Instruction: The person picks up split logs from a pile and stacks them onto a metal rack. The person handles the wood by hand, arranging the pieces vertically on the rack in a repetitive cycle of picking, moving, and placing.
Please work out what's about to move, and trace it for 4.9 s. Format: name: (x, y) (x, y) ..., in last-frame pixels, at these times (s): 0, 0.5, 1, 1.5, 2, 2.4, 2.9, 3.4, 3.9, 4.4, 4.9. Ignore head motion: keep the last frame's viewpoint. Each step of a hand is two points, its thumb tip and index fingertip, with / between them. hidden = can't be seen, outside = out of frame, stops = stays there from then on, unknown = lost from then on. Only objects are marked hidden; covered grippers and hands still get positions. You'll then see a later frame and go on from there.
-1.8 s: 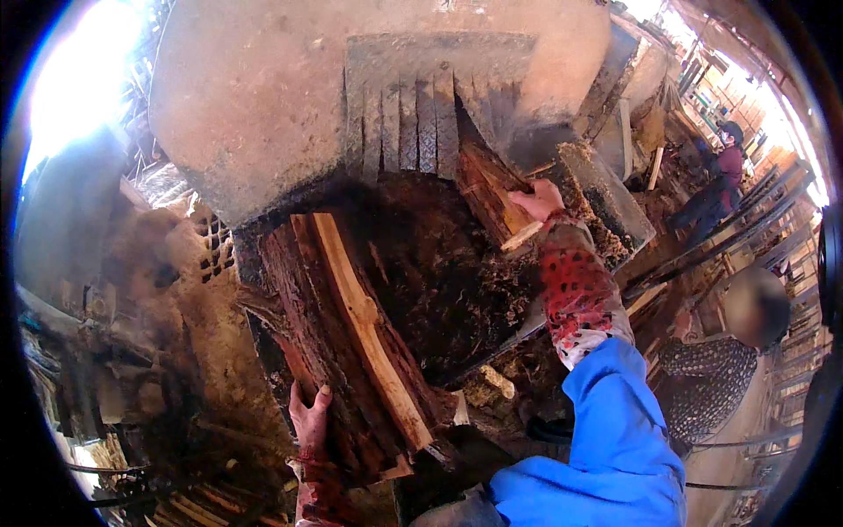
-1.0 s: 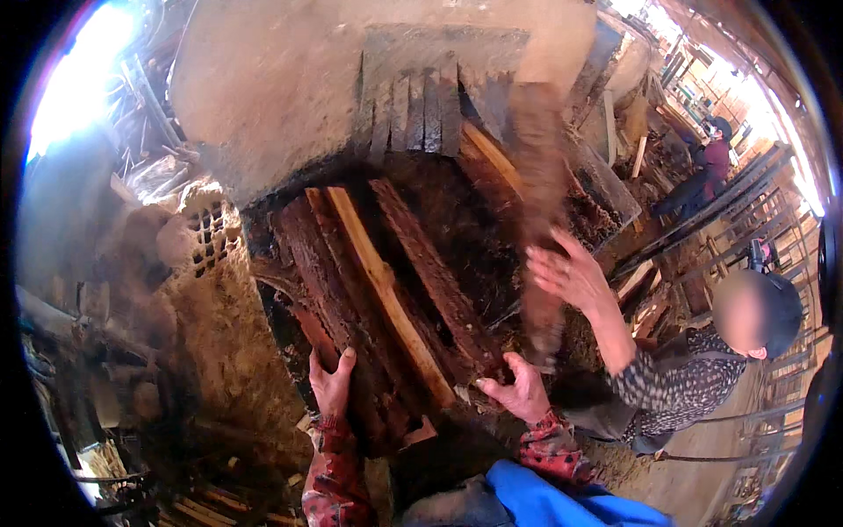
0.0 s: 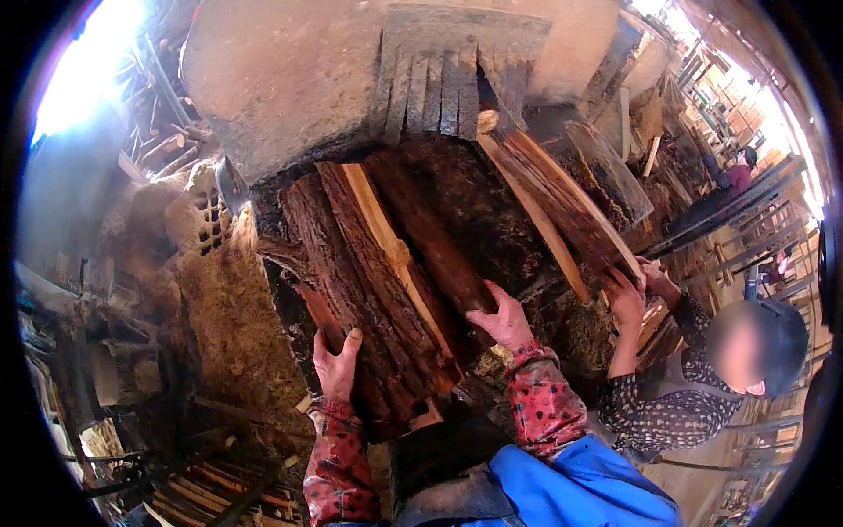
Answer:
dark brown bark slab: (428, 237) (390, 257) (389, 268) (389, 268) hidden hidden hidden hidden hidden hidden hidden
long bark slab with pale cut face: (540, 217) (540, 217) (545, 229) (473, 280) (375, 274) (367, 276) (379, 266) stops
thin dark bark slab: hidden hidden hidden hidden hidden hidden hidden (445, 262) (431, 248) (408, 256) (404, 237)
right hand: (470, 314)/(486, 282) (440, 356)/(451, 322) (561, 294)/(572, 260) (516, 358)/(514, 343) (388, 284)/(404, 242) (409, 345)/(421, 302) (419, 347)/(429, 308) (480, 329)/(493, 294) (460, 328)/(465, 296) (443, 340)/(447, 304) (429, 295)/(439, 268)

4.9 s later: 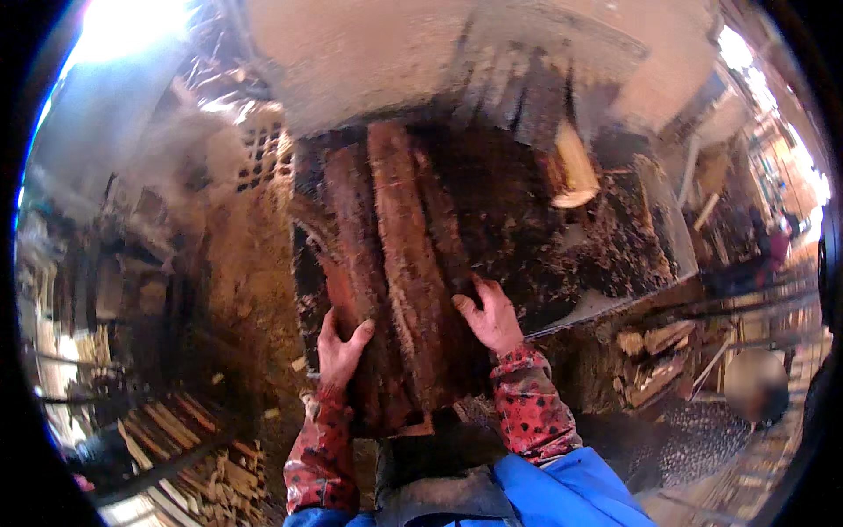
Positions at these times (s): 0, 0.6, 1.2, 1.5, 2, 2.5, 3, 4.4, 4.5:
bundle of bark-covered slabs: (393, 277) (372, 312) (376, 323) (368, 325) (326, 417) outside outside hidden hidden
long bark slab with pale cut face: (411, 263) (395, 318) (410, 321) (397, 333) (332, 420) outside hidden hidden hidden
left hand: (366, 323)/(343, 305) (375, 369)/(349, 351) (362, 375)/(376, 356) (370, 395)/(375, 369) (358, 459)/(360, 434) outside unknown
right hand: (454, 301)/(473, 275) (466, 339)/(470, 319) (464, 346)/(475, 322) (454, 349)/(460, 321) (410, 396)/(393, 374) (401, 510)/(397, 481) outside unknown

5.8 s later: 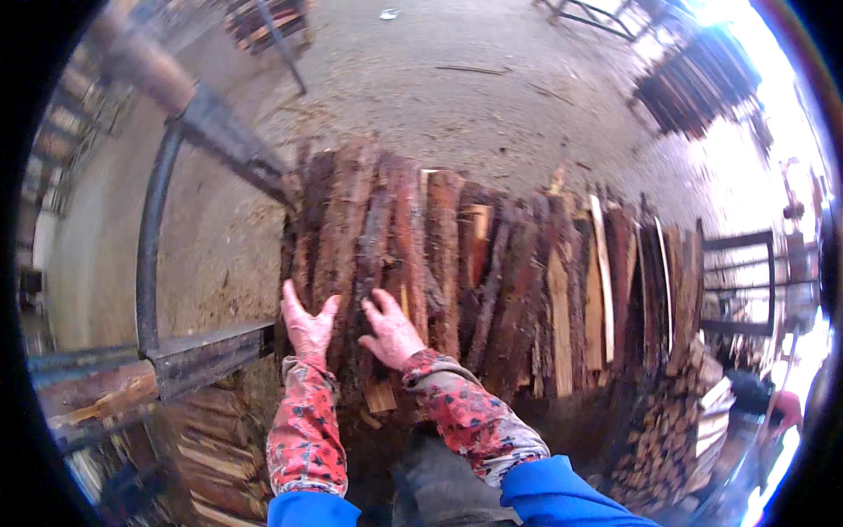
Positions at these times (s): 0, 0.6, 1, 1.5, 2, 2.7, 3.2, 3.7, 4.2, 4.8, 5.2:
bundle of bark-covered slabs: (340, 257) (449, 344) (449, 344) hidden hidden hidden hidden hidden hidden hidden hidden
short tapered plank with a bark piece: hidden hidden (473, 492) (473, 492) (473, 492) (473, 492) (473, 492) (473, 492) (473, 492) (473, 485) (490, 503)
left hand: (335, 299)/(289, 280) (427, 400)/(405, 379) (499, 410)/(499, 391) (551, 401)/(555, 389) (553, 448)/(555, 441) (585, 470)/(587, 464) (581, 496)/(585, 490) (571, 494)/(574, 488) (572, 498)/(577, 499) (571, 483)/(573, 489) (568, 485)/(570, 487)
right hand: (365, 341)/(368, 299) (504, 431)/(509, 425) (523, 456)/(522, 456) (479, 471)/(472, 470) (493, 493)/(486, 491) (498, 513)/(490, 509) (509, 506)/(503, 505) (493, 495)/(485, 493) (461, 481)/(451, 480) (466, 475)/(456, 474) (482, 494)/(473, 493)

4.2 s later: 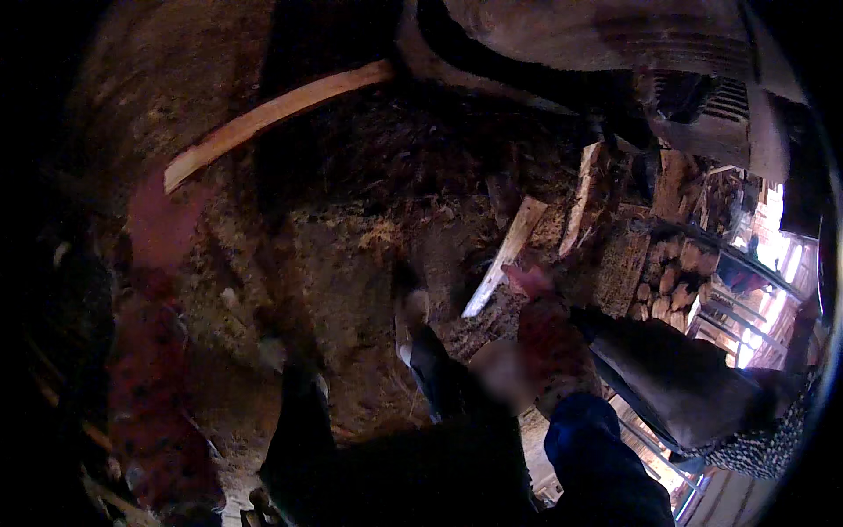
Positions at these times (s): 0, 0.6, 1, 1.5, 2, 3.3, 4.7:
long narrow pale wood strip: (274, 112) (288, 103) (258, 182) (165, 418) hidden hidden hidden
short tapered plank with a bark piece: (506, 256) (489, 267) (495, 281) hidden hidden hidden hidden
left hand: (190, 207)/(166, 166) (205, 191)/(194, 145) (234, 293)/(215, 250) (257, 519)/(226, 492) unknown
right hand: (502, 264)/(514, 259) (484, 266)/(497, 253) (491, 280)/(501, 262) outside/(446, 517) unknown

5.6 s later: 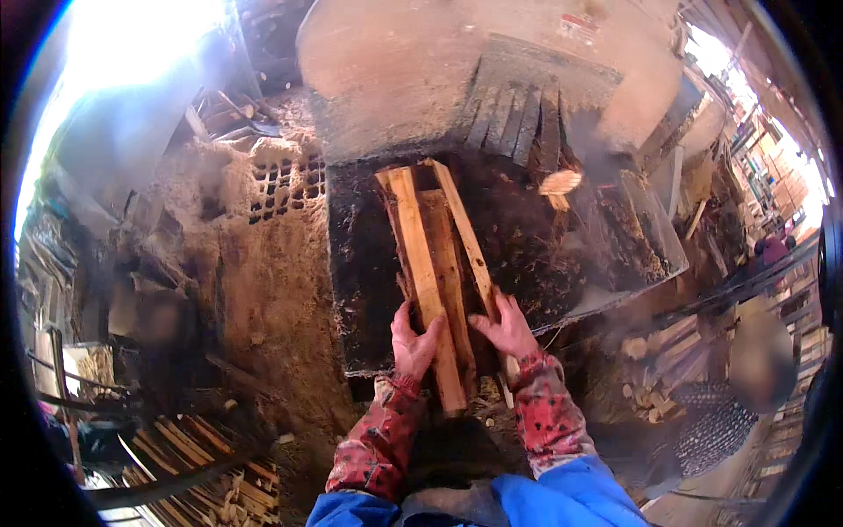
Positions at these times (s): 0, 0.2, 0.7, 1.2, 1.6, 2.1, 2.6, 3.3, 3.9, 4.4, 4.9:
long narrow pale wood strip: (427, 287) (429, 284) (392, 329) (390, 331) (405, 290) (405, 285) (406, 277) (413, 275) (406, 279) stops
short tapered plank with a bark piece: (448, 283) (450, 279) (416, 318) (414, 321) (419, 292) (425, 259) (425, 259) (425, 259) (425, 259) hidden hidden
thin pale wood slat: (474, 263) (468, 256) (433, 301) (436, 300) (443, 255) (449, 271) (454, 285) (455, 278) (455, 278) (448, 261) (453, 258)
thin reddish bark strip: hidden hidden hidden hidden hidden hidden (461, 219) (466, 246) (462, 250) (437, 271) (451, 262)
left hand: (434, 318)/(411, 301) (443, 315)/(430, 296) (408, 382)/(380, 366) (397, 364)/(375, 351) (401, 308)/(382, 305) (416, 309)/(384, 300) (419, 302)/(392, 291) (411, 299)/(393, 286) (411, 300)/(390, 289) stops
right hand: (470, 320)/(492, 285) (456, 307)/(483, 262) (424, 374)/(452, 325) (424, 355)/(446, 324) (435, 305)/(453, 284) (439, 342)/(458, 319) (476, 355)/(486, 335) (480, 328)/(488, 309) (475, 317)/(479, 303) (449, 326)/(454, 305) (445, 305)/(444, 286)

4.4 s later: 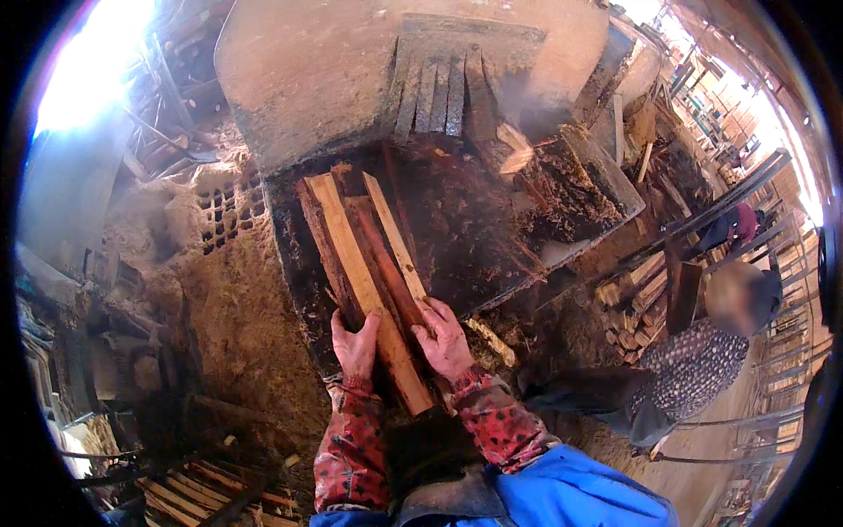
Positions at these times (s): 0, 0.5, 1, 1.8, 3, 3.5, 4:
long narrow pale wood strip: (362, 290) (363, 291) (359, 284) (377, 277) (382, 274) (376, 278) (378, 281)
thin pale wood slat: (402, 261) (407, 256) (424, 261) (449, 269) (449, 269) (449, 269) hidden
thin reddish bark strip: (391, 277) (404, 264) (404, 264) (404, 264) hidden hidden hidden
flat dark bark slab: hidden hidden hidden (407, 192) (429, 256) stops
thick rough bark slab: hidden hidden hidden (522, 150) (455, 222) (458, 228) (449, 225)
left hand: (372, 314)/(351, 303) (375, 312)/(349, 305) (374, 307)/(344, 303) (391, 301)/(358, 294) (374, 301)/(365, 288) (386, 303)/(362, 294) (387, 304)/(357, 299)
right hand: (418, 328)/(418, 305) (409, 306)/(404, 286) (429, 348)/(434, 326) (466, 251)/(479, 217) (497, 306)/(526, 270) (502, 308)/(526, 282) (505, 307)/(527, 283)

